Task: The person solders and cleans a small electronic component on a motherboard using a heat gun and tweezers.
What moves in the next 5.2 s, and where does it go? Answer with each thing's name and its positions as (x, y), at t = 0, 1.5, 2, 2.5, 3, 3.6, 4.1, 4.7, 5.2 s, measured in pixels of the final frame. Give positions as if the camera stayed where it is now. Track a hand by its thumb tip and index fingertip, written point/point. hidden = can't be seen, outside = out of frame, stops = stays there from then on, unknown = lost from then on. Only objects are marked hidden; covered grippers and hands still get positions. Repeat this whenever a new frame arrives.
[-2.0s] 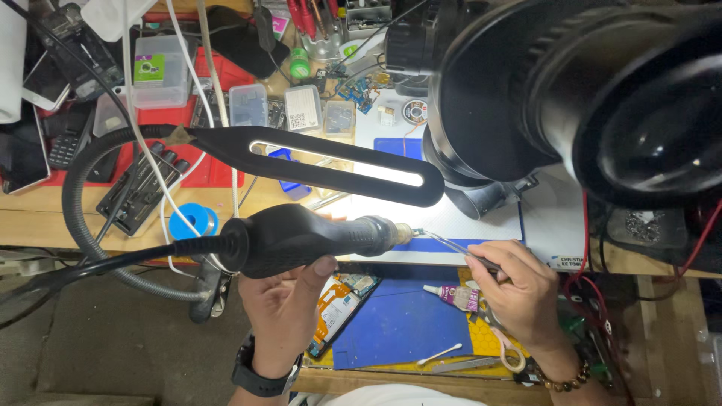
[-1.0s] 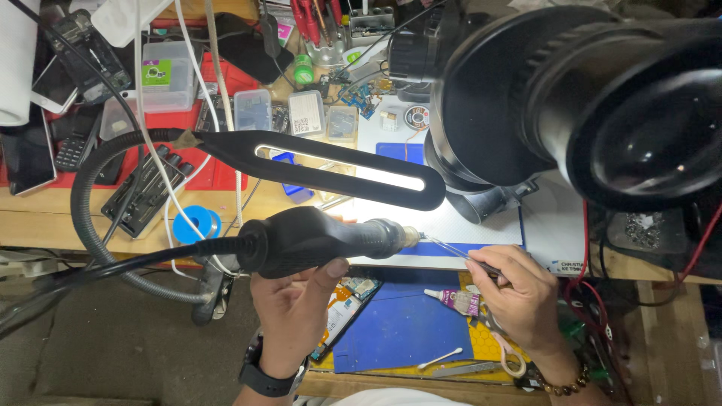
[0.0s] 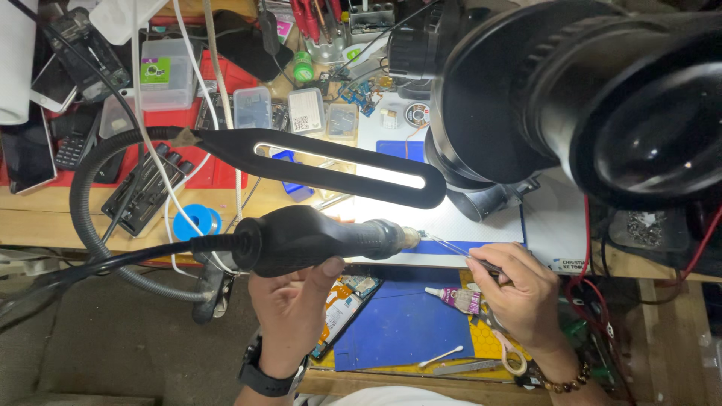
left hand: (338, 266)/(328, 246) (330, 257)/(316, 238) (328, 259)/(315, 243) stops

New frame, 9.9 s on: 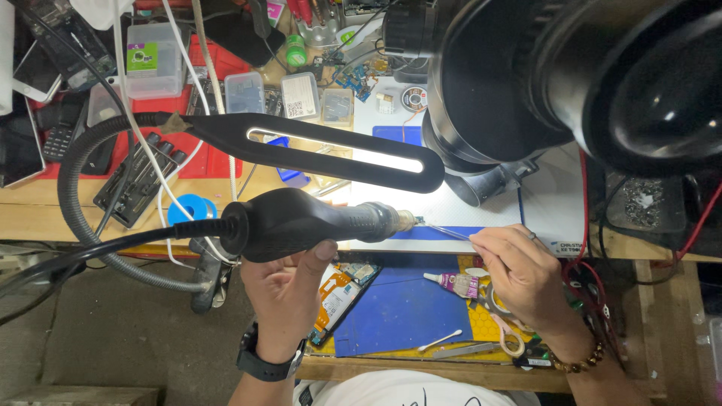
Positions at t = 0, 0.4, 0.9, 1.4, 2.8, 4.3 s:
black hot air gun: (311, 223) (306, 223) (306, 223) (307, 224) (303, 223) outside
curved metal tweezers: (463, 237) (462, 238) (458, 241) (459, 240) (458, 236) (480, 222)
left hand: (328, 248)/(314, 230) (323, 249)/(307, 231) (324, 250)/(310, 231) (324, 250)/(310, 236) (322, 249)/(307, 232) (57, 260)/(35, 260)
right hand: (480, 247)/(477, 239) (478, 252)/(477, 240) (475, 256)/(471, 247) (475, 253)/(471, 243) (472, 248)/(472, 238) (492, 234)/(493, 225)

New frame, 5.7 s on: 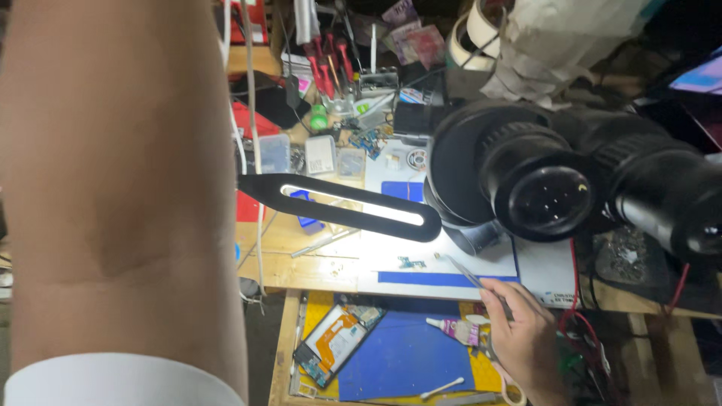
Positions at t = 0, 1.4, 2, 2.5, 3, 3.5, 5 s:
curved metal tweezers: (473, 279) (477, 289) (477, 287) (476, 287) (478, 289) (480, 294) (485, 292)
left hand: (220, 153)/(210, 148) (408, 281)/(406, 269) (419, 277)/(406, 267) (420, 279)/(410, 265) (417, 276)/(411, 268) (414, 278)/(410, 270) (407, 272)/(396, 267)
right hand: (487, 293)/(488, 283) (486, 302)/(488, 292) (485, 300)/(488, 290) (484, 302)/(486, 291) (485, 300)/(487, 290) (488, 306)/(490, 295) (494, 306)/(497, 295)

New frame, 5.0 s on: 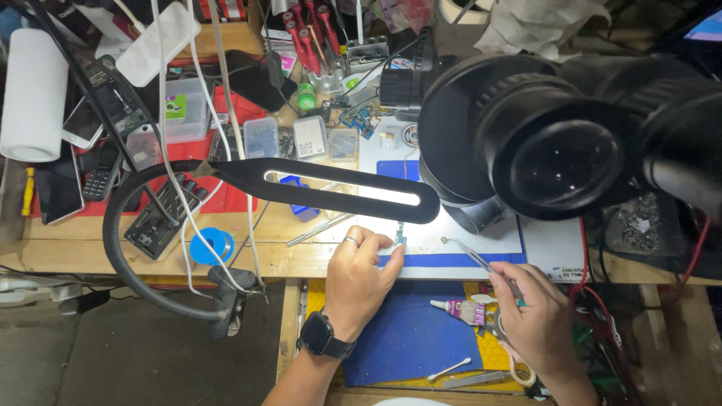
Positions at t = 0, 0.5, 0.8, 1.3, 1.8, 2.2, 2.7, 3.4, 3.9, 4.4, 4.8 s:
curved metal tweezers: (484, 264) (483, 263) (482, 260) (482, 260) (470, 265) stops
left hand: (401, 250)/(389, 245) (405, 251)/(388, 243) (405, 250)/(388, 243) (406, 250)/(388, 241) (396, 251)/(388, 230) (393, 249)/(393, 218) (396, 253)/(395, 223) stops
right hand: (494, 277)/(496, 266) (492, 278)/(494, 267) (491, 278)/(497, 264) (491, 279)/(496, 264) (483, 280)/(486, 266) stops

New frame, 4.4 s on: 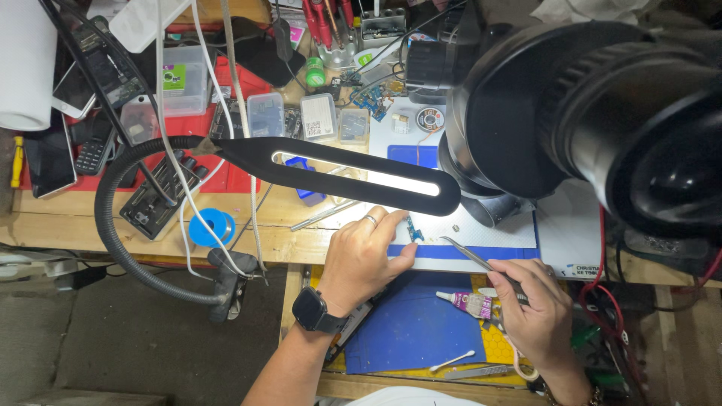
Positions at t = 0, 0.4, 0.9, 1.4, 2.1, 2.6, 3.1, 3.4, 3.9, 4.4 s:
left hand: (412, 245)/(404, 215) (412, 244)/(404, 213) (411, 243)/(402, 213) (416, 243)/(402, 215) (416, 246)/(401, 215) (419, 244)/(403, 220) (403, 235)/(404, 230) (405, 234)/(403, 229) (424, 212)/(420, 205) (426, 211)/(421, 203)

